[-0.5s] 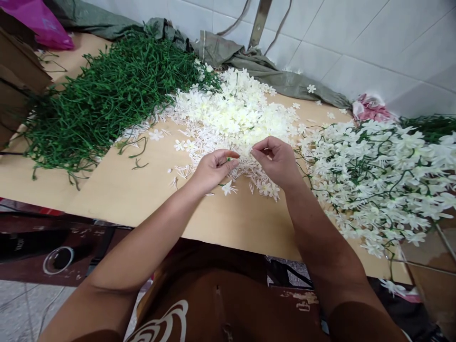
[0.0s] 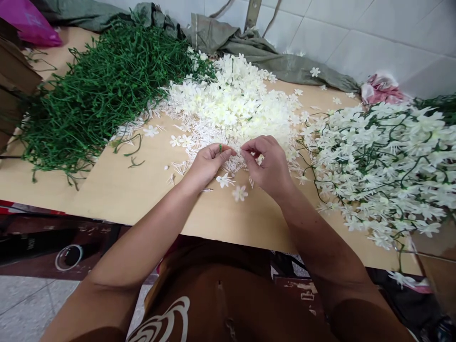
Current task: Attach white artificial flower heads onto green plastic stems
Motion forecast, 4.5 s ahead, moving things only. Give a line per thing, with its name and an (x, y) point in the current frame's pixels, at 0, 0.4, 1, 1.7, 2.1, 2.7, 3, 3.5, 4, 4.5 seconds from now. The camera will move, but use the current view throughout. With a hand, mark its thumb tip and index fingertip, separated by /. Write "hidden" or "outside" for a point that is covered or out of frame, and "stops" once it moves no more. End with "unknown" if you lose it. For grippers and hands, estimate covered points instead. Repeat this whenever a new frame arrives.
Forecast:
green stem with white blossoms: (222, 165) (226, 193) (215, 169) (222, 170) (221, 171) (224, 175) (225, 176) (227, 179) stops
white flower head: (240, 193) (240, 193) (236, 160) (238, 167) (241, 163) stops
left hand: (237, 150)/(233, 154) (238, 191)/(240, 187) (239, 163)/(231, 160) (246, 162)/(234, 163) (245, 164)/(232, 161) (243, 162)/(233, 164) (243, 165)/(235, 168) (245, 160)/(230, 175) (246, 160)/(233, 176) (244, 161)/(230, 176)
right hand: (244, 151)/(243, 156) (259, 150)/(258, 151) (251, 163)/(256, 168) (243, 165)/(249, 174) (236, 167)/(241, 161) (228, 172)/(240, 167) (238, 164)/(244, 169) (243, 164)/(252, 172) (241, 163)/(252, 172) (238, 167)/(247, 174)

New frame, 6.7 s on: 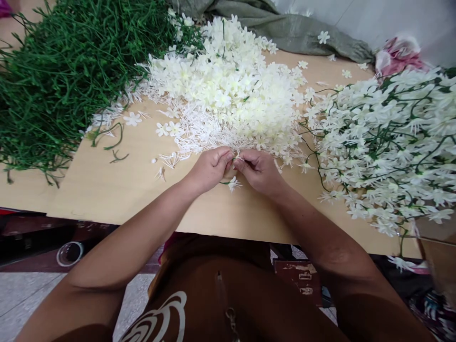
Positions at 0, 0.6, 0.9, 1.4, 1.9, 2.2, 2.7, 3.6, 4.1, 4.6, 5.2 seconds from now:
green stem with white blossoms: (228, 174) (227, 177) (227, 176) (229, 169) outside hidden hidden hidden hidden hidden hidden
white flower head: (237, 157) (238, 158) (239, 155) (243, 147) hidden hidden hidden hidden hidden hidden hidden
white flower head: hidden hidden hidden hidden hidden hidden hidden (224, 139) (218, 134) (223, 140) (229, 148)
left hand: (239, 152)/(225, 168) (243, 153)/(226, 169) (240, 147)/(226, 167) (233, 142)/(228, 160) (228, 150)/(234, 154) (229, 152)/(235, 156) (228, 147)/(231, 142) (217, 139)/(213, 142) (213, 136)/(207, 137) (216, 141)/(215, 138) (223, 148)/(222, 145)
right hand: (228, 163)/(237, 174) (225, 165)/(233, 173) (222, 174)/(237, 163) (241, 152)/(246, 159) (453, 112)/outside (293, 140)/(296, 136) (251, 132)/(250, 129) (246, 131)/(249, 131) (240, 159)/(232, 164) (245, 152)/(240, 156) (241, 147)/(236, 147)

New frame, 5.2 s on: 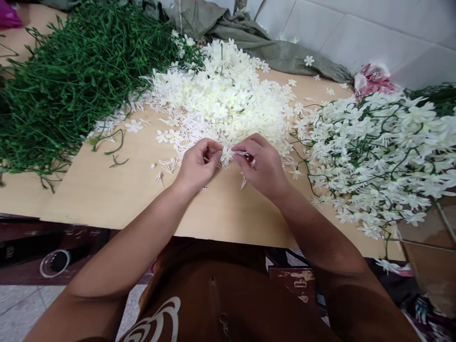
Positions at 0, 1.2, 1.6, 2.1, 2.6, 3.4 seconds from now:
white plastic stamen: (240, 153) (241, 153) (237, 155) (233, 153) (233, 159) (234, 160)
left hand: (221, 155)/(220, 152) (228, 156)/(224, 149) (226, 157)/(224, 155) (223, 157)/(221, 156) (224, 161)/(223, 161) (225, 163)/(222, 164)
right hand: (237, 154)/(233, 155) (233, 154)/(233, 155) (228, 155)/(230, 156) (236, 157)/(236, 146) (228, 160)/(233, 159) (225, 169)/(234, 157)

